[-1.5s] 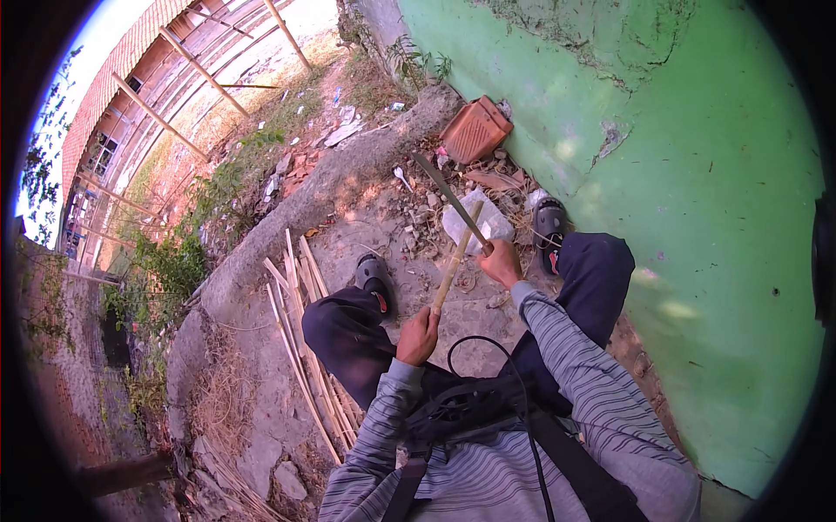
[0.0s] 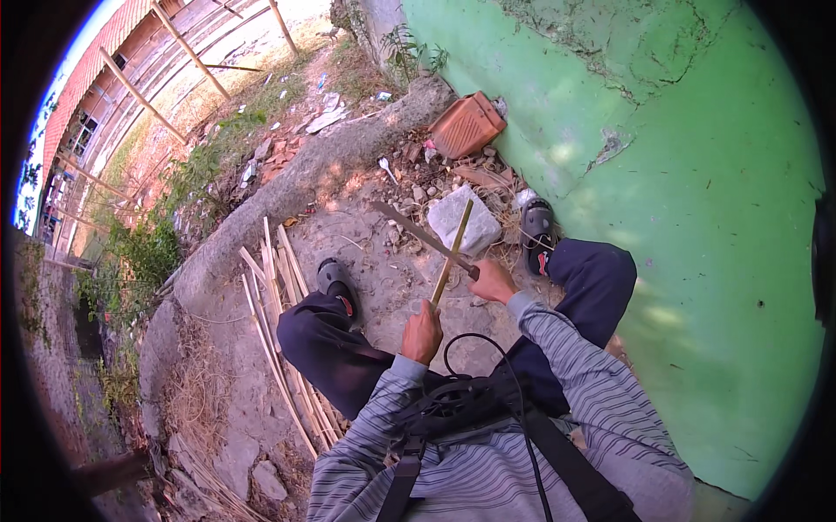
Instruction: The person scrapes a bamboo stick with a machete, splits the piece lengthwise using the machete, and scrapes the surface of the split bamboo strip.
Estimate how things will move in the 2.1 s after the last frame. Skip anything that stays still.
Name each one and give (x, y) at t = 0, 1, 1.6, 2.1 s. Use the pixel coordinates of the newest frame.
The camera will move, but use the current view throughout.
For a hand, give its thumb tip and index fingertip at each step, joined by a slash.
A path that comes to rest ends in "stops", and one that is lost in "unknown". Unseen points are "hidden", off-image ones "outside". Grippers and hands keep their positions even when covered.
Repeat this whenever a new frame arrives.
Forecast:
machete with dark blade: (427, 239) (414, 261) (438, 229) (408, 250)
right hand: (474, 279)/(479, 274) (471, 288)/(476, 281) (470, 283)/(474, 277) (459, 290)/(465, 286)

